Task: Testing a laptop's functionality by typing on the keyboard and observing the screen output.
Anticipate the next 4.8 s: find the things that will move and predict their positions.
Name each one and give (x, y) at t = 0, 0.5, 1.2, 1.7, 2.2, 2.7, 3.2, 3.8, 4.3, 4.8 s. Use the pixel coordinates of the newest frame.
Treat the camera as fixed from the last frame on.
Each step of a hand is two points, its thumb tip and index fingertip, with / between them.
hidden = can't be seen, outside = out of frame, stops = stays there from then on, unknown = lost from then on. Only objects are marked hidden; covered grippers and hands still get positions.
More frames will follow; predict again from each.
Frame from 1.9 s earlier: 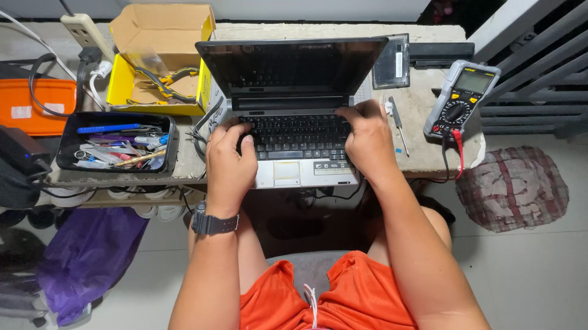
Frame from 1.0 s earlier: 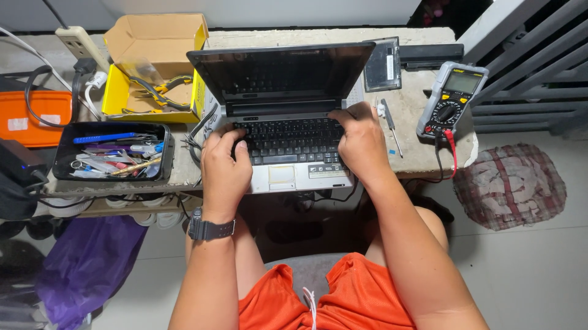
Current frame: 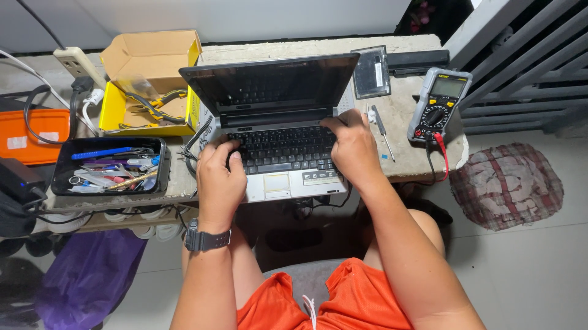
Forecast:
left hand: (235, 155)/(239, 144) (235, 155)/(239, 143) (230, 155)/(235, 143) (225, 151)/(232, 132) (223, 157)/(235, 130) (220, 155)/(235, 128) (222, 149)/(239, 129) (225, 152)/(241, 136) stops
right hand: (342, 129)/(321, 126) (341, 130)/(321, 126) (355, 128)/(332, 114) (354, 133)/(330, 117) (352, 134)/(329, 117) (352, 133)/(328, 117) (351, 134)/(328, 117) (351, 133)/(328, 118) (357, 129)/(335, 115) (358, 128)/(336, 116)

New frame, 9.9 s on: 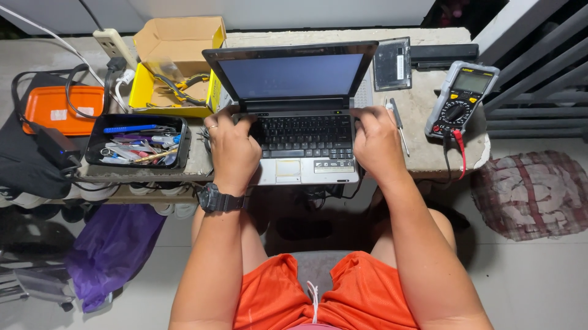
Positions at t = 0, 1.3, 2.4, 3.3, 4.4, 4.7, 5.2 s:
left hand: (239, 135)/(256, 122) (242, 141)/(257, 122) (241, 139)/(258, 123) (243, 139)/(259, 122) (232, 142)/(232, 112) (237, 143)/(242, 117) (239, 144)/(246, 119)

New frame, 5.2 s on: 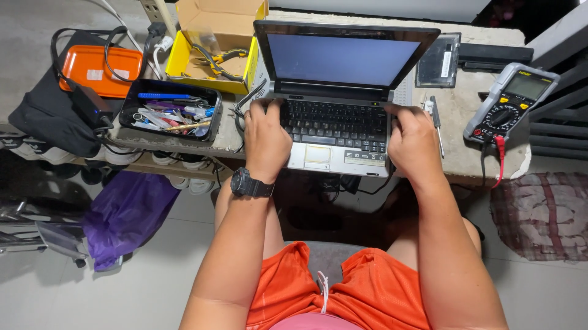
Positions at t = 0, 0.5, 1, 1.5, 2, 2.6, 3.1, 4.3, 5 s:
left hand: (270, 124)/(281, 100) (271, 123)/(282, 100) (271, 123)/(282, 99) (271, 123)/(281, 99) (296, 113)/(300, 113) (382, 188)/(366, 194) (376, 185)/(360, 192) (288, 111)/(268, 93) (273, 104)/(263, 92)
right hand: (397, 122)/(385, 109) (397, 121)/(385, 109) (398, 122)/(385, 109) (396, 122)/(384, 110) (394, 118)/(385, 111) (374, 127)/(360, 123) (365, 128)/(352, 124) (393, 120)/(383, 104) (406, 119)/(397, 97)

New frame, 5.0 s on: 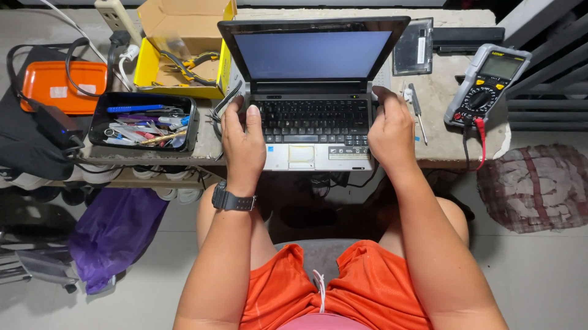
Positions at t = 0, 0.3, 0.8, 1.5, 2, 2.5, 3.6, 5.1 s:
left hand: (251, 106)/(239, 95) (252, 107)/(241, 96) (254, 108)/(241, 96) (256, 109)/(244, 96) (257, 109)/(244, 97) (258, 110)/(245, 97) (273, 116)/(250, 101) (278, 125)/(254, 104)
right hand: (387, 109)/(376, 87) (387, 109)/(377, 87) (388, 107)/(377, 87) (390, 105)/(378, 86) (402, 101)/(390, 83) (400, 102)/(387, 85) (394, 96)/(384, 81) (312, 18)/outside

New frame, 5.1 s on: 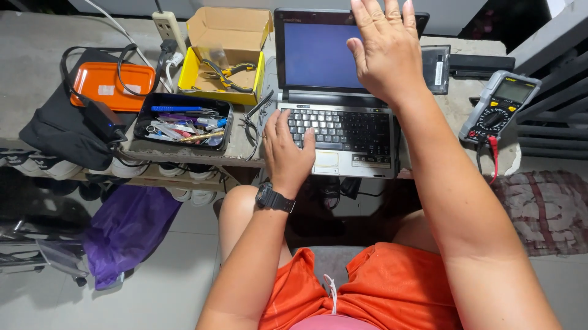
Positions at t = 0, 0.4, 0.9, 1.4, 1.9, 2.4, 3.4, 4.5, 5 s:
left hand: (308, 132)/(287, 111) (308, 130)/(288, 110) (310, 131)/(291, 111) (311, 129)/(297, 110) (338, 135)/(331, 125) (343, 136)/(340, 125) (330, 131)/(332, 124) (337, 134)/(334, 127) (332, 138)/(330, 126)
right hand: (350, 40)/(354, 0) (340, 141)/(330, 130) (417, 296)/(401, 286) (367, 128)/(362, 111) (356, 141)/(359, 119) (350, 143)/(346, 127) (349, 143)/(343, 128) (343, 147)/(343, 130) (342, 149)/(344, 130)

